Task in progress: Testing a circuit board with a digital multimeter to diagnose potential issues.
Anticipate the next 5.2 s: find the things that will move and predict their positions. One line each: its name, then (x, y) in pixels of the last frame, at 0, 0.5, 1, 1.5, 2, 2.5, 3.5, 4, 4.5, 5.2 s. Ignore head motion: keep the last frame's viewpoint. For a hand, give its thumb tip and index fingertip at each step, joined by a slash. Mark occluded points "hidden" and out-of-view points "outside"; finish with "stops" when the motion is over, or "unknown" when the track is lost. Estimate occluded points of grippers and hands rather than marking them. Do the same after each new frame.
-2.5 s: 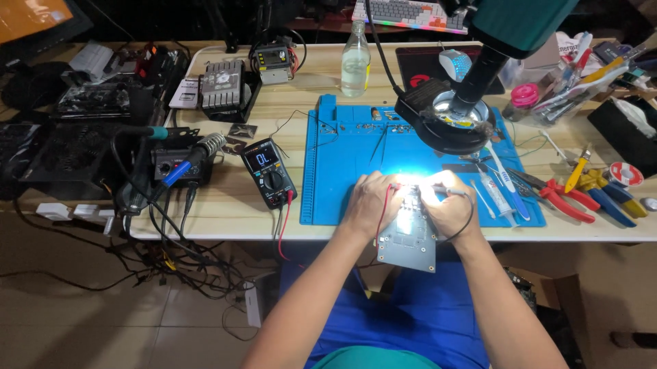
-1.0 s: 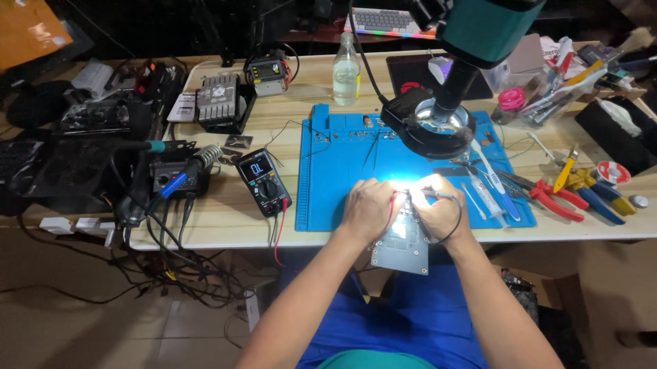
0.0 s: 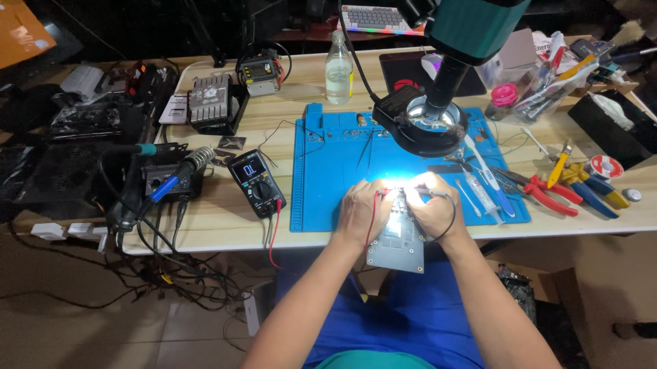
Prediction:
red multimeter probe: (379, 194) (380, 189) (381, 188) (381, 185) (382, 183) (382, 183) (383, 183) (382, 182) (384, 182) (388, 179)

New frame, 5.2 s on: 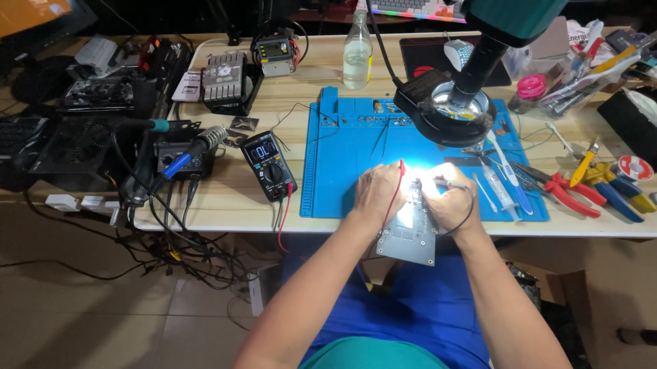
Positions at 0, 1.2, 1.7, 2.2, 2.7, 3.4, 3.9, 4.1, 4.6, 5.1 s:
black graphics card circuit board: (409, 219) (409, 219) (409, 219) (409, 214) (410, 211) (410, 193) (405, 191) (404, 189) (412, 172) (405, 162)
red multimeter probe: (402, 168) (403, 167) (367, 173) (366, 192) (367, 194) (363, 186) (359, 186) (357, 186) (361, 191) (357, 187)
black multimeter probe: (443, 182) (444, 182) (454, 185) (438, 187) (454, 181) (465, 183) (463, 184) (453, 184) (464, 182) (450, 183)
left hand: (398, 180)/(401, 179) (399, 180)/(402, 179) (379, 170)/(382, 162) (382, 182)/(375, 176) (389, 194)/(391, 181) (386, 182)/(383, 168) (382, 179)/(380, 178) (382, 177)/(379, 177) (386, 183)/(385, 180) (380, 177)/(378, 176)
right hand: (425, 175)/(431, 178) (425, 176)/(432, 177) (444, 168)/(437, 161) (425, 184)/(427, 174) (436, 177)/(445, 169) (431, 163)/(428, 173) (432, 171)/(431, 180) (423, 175)/(426, 182) (438, 165)/(435, 171) (425, 174)/(428, 175)

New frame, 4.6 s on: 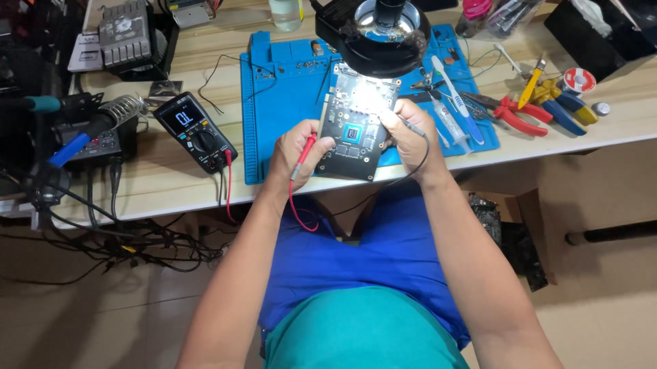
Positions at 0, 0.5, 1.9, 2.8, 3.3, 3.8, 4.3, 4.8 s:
black graphics card circuit board: (355, 123) (347, 112) (351, 124) (346, 121) (336, 123) stops
red multimeter probe: (305, 152) (299, 149) (315, 153) (309, 150) (319, 145) (323, 150) (318, 151) (315, 154)
black multimeter probe: (411, 126) (397, 128) (395, 128) (390, 129) (374, 137) stops
left hand: (330, 139)/(328, 136) (322, 134)/(320, 133) (340, 153)/(325, 131) (324, 139)/(318, 129) (323, 129)/(317, 118) (325, 136)/(315, 123) (327, 140)/(321, 127) (326, 138)/(322, 130)
right hand: (382, 111)/(380, 118) (371, 123)/(374, 124) (364, 120)/(377, 124) (363, 123)/(366, 106) (355, 140)/(362, 115) (358, 134)/(365, 120) stops

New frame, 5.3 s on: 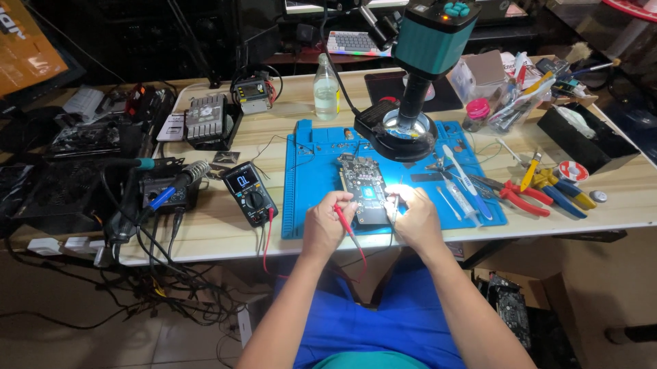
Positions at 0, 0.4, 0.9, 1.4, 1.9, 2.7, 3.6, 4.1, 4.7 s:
black graphics card circuit board: (364, 189) (364, 188) (363, 190) (368, 180) (366, 176) (380, 189) (364, 202) (371, 209) (373, 209)
red multimeter probe: (344, 219) (343, 220) (343, 219) (334, 216) (331, 215) (331, 216) (316, 210) (315, 214) (323, 215)
black multimeter probe: (396, 205) (395, 204) (396, 205) (407, 193) (405, 206) (421, 201) (407, 211) (432, 204) (424, 203)
left hand: (354, 205)/(352, 197) (355, 205)/(351, 197) (356, 204)/(351, 197) (349, 200)/(348, 193) (345, 196)/(342, 192) (351, 192)/(354, 207) (338, 193)/(322, 202) (336, 193)/(320, 202) (342, 193)/(326, 203)
right hand: (386, 202)/(389, 195) (385, 201)/(389, 194) (384, 203)/(390, 197) (385, 198)/(399, 177) (382, 204)/(388, 198) (401, 200)/(403, 189) (393, 219)/(385, 211) (412, 199)/(418, 184) (405, 200)/(413, 185)

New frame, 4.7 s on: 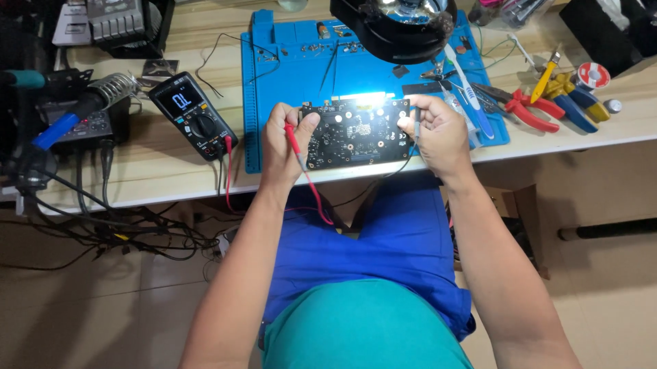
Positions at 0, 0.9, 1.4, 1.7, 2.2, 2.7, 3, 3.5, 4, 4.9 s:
black graphics card circuit board: (355, 132) (364, 136) (363, 137) (365, 138) (363, 135) (364, 133) (366, 136) (369, 136) (367, 138) (360, 137)
red multimeter probe: (294, 142) (336, 99) (306, 66) (315, 68) (314, 242) (316, 301) (284, 275) (278, 165) (305, 117) (298, 117)
black multimeter probe: (417, 123) (417, 124) (418, 125) (420, 125) (417, 124) (417, 122) (427, 120) (433, 122) (420, 131) (411, 133)
black tweezers: (331, 67) (333, 62) (311, 32) (301, 28) (288, 32) stops
left hand: (315, 114)/(297, 128) (322, 79)/(318, 77) (286, 41)/(282, 40) (325, 47)/(302, 63) (339, 212)/(308, 225) (325, 304)/(319, 297) (288, 291)/(292, 247) (306, 187)/(312, 171) (350, 174)/(340, 143) (345, 167)/(335, 139)
right hand: (395, 119)/(404, 99) (400, 127)/(408, 105) (401, 126)/(410, 106) (403, 124)/(410, 106) (410, 124)/(415, 106) (415, 124)/(410, 105) (409, 124)/(418, 102) (418, 124)/(424, 104) (411, 129)/(411, 116) (398, 133)/(402, 122)

